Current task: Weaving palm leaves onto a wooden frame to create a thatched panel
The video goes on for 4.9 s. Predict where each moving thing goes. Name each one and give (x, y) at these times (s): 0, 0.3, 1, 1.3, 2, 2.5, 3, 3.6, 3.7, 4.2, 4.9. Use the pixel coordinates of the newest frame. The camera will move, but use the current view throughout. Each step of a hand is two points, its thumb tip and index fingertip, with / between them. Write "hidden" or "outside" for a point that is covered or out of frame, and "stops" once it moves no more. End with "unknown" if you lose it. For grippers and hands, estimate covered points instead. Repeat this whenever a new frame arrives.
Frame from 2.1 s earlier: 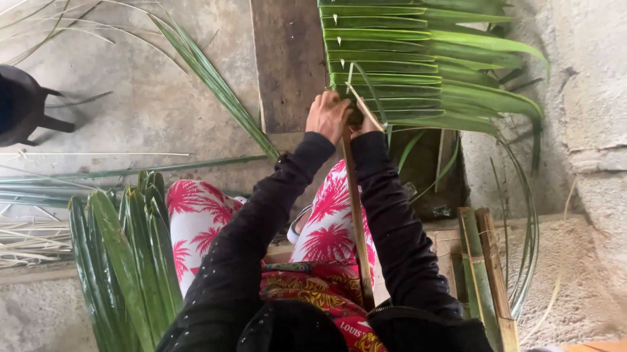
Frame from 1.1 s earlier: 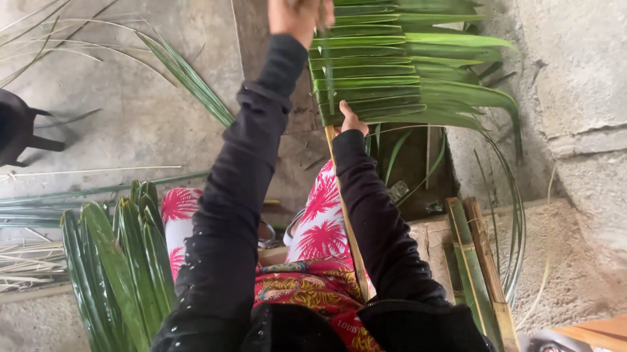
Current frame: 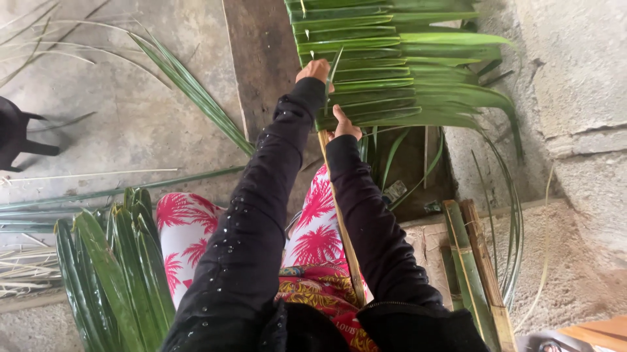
palm thatch panel on a bamboo stick: (372, 66) (373, 63) (367, 72) (369, 73) (364, 72) (383, 68) (370, 77) (353, 79) (352, 80) (358, 73) (310, 124)
thin stitching strip: (335, 66) (332, 68) (352, 82) (353, 101) (341, 129) (340, 83) stops
dark green palm leaf: hidden hidden hidden hidden hidden hidden hidden (128, 288) (127, 289) (91, 323) (228, 260)
left hand: (328, 88)/(325, 72) (317, 108)/(334, 90) (347, 145)/(353, 144) (348, 168)/(358, 169) (343, 174)/(339, 162) (311, 196)/(310, 193) (118, 237)/(118, 235) (126, 298)/(112, 317) (125, 298)/(107, 313) (76, 320)/(73, 315) (225, 248)/(219, 234)
right hand: (340, 105)/(344, 119) (331, 98)/(346, 119) (333, 100)/(330, 105) (324, 101)/(332, 113) (344, 101)/(329, 113) (368, 124)/(354, 132) (360, 131)/(353, 133) (356, 130)/(348, 131) (355, 130)/(348, 131) (368, 128)/(360, 131) (236, 229)/(223, 215)

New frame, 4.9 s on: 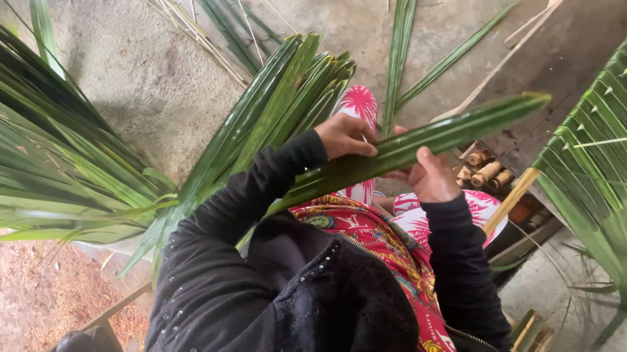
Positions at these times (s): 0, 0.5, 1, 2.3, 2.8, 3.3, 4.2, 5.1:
dark green palm leaf: (367, 164) (344, 174) (346, 174) (357, 166) (403, 124) (444, 133) (450, 141) (436, 147)
lighter green palm leaf: (272, 112) (272, 112) (267, 108) (217, 91) outside (447, 109) (461, 116) (432, 122)
left hand: (371, 154)/(375, 141) (299, 143)/(285, 137) (296, 145)/(281, 134) outside (488, 41)/outside (458, 118)/(485, 101) (450, 130)/(476, 114) (458, 143)/(477, 124)
right hand: (422, 151)/(404, 131) (399, 147)/(389, 138) (403, 149)/(392, 140) (429, 142)/(420, 126) (458, 125)/(459, 111) (419, 132)/(429, 125) (425, 137)/(432, 135) (424, 147)/(428, 147)

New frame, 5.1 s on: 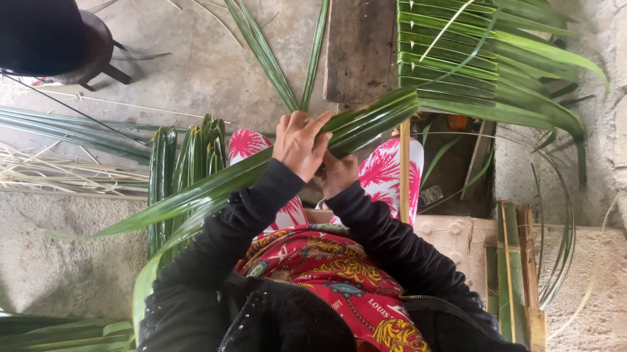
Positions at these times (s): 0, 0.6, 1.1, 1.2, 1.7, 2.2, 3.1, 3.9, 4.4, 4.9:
palm thatch panel on a bamboo stick: (462, 57) (462, 57) (462, 57) (462, 57) (462, 57) (462, 57) (462, 57) (462, 57) (476, 74) (467, 75)
dark green palm leaf: (323, 147) (348, 115) (360, 126) (358, 128) (355, 122) (352, 123) (414, 122) (439, 121) (454, 121) (444, 122)
lighter green palm leaf: (265, 161) (327, 96) (344, 114) (343, 115) (345, 111) (343, 111) (410, 114) (452, 118) (479, 119) (469, 119)
left hand: (330, 136)/(331, 114) (391, 139)/(399, 109) (391, 140)/(397, 113) (391, 136)/(395, 112) (390, 119)/(387, 109) (388, 110)/(380, 113) (416, 109)/(394, 111) (404, 106)/(395, 110) (415, 108)/(393, 110) (409, 105)/(400, 108)
right hand: (320, 149)/(323, 147) (454, 110)/(451, 115) (429, 113)/(434, 123) (427, 111)/(431, 120) (424, 110)/(426, 118) (429, 109)/(430, 123) (427, 113)/(428, 124) (435, 115)/(429, 132) (499, 101)/(486, 129) (475, 105)/(469, 121)

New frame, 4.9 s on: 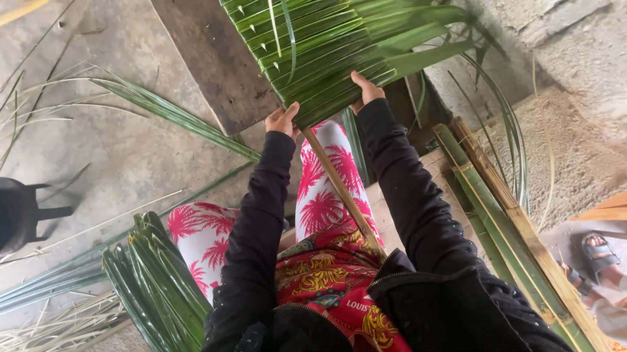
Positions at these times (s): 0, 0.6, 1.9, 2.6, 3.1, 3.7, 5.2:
palm thatch panel on a bamboo stick: (328, 47) (328, 43) (326, 42) (323, 42) (326, 42) (327, 43) (315, 45)
thin stitching strip: (289, 22) (289, 22) (289, 22) (289, 22) (289, 22) (289, 22) (251, 24)
dark green palm leaf: (338, 98) (352, 98) (348, 91) (346, 90) (344, 89) (344, 88) (334, 92)
lighter green palm leaf: (358, 83) (374, 87) (370, 79) (368, 78) (366, 76) (363, 74) (352, 78)
left hand: (299, 102)/(294, 109) (300, 100)/(299, 104) (292, 121)/(309, 122) (283, 117)/(302, 118) (279, 88)/(283, 101) (297, 84)/(286, 94) (264, 81)/(264, 86)
right hand: (352, 69)/(361, 82) (361, 80)/(374, 90) (360, 70)/(373, 83) (358, 69)/(373, 80) (357, 66)/(376, 79) (338, 68)/(349, 83) (299, 91)/(306, 96)

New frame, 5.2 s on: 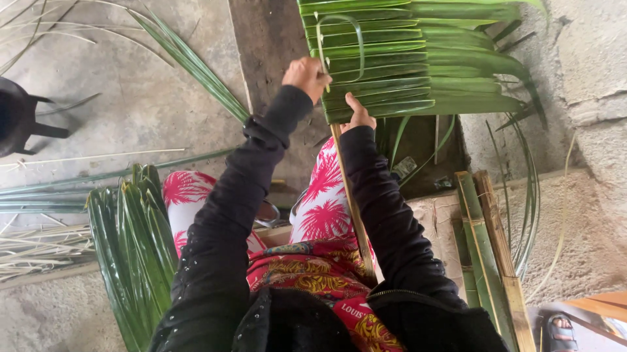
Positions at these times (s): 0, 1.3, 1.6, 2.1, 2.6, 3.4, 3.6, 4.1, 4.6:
thin stitching strip: (348, 20) (371, 23) (386, 19) (399, 6) (369, 65) (374, 67) (376, 65) (373, 67) (367, 75)
left hand: (323, 75)/(322, 81) (340, 93)/(334, 92) (346, 93)/(338, 90) (342, 106)/(343, 100) (301, 102)/(314, 99) (332, 117)/(331, 121) (330, 117)/(331, 124) (331, 116)/(331, 125) (324, 117)/(329, 113)

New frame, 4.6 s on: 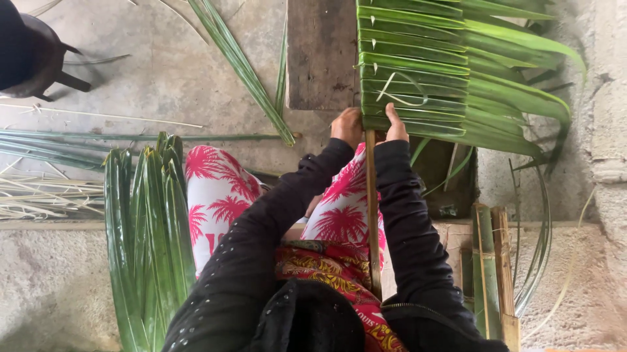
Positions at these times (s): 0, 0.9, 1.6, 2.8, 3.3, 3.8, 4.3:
palm thatch panel on a bamboo stick: (429, 70) (424, 51) (429, 60) (428, 53) (426, 64) (424, 63) (421, 58)
thin stitching strip: (411, 82) (383, 101) (415, 63) (405, 67) (404, 69) (406, 86) (389, 100)
left hand: (359, 116)/(364, 113) (411, 116)/(412, 113) (389, 65)/(386, 65) (383, 68)/(389, 71) (378, 117)/(391, 103) (389, 138)/(392, 136) (395, 162)/(396, 164)
right hand: (387, 94)/(391, 113) (391, 111)/(392, 122) (395, 112)/(389, 117) (390, 109)/(398, 128) (365, 125)/(383, 114) (374, 99)/(381, 118) (383, 104)/(387, 122)

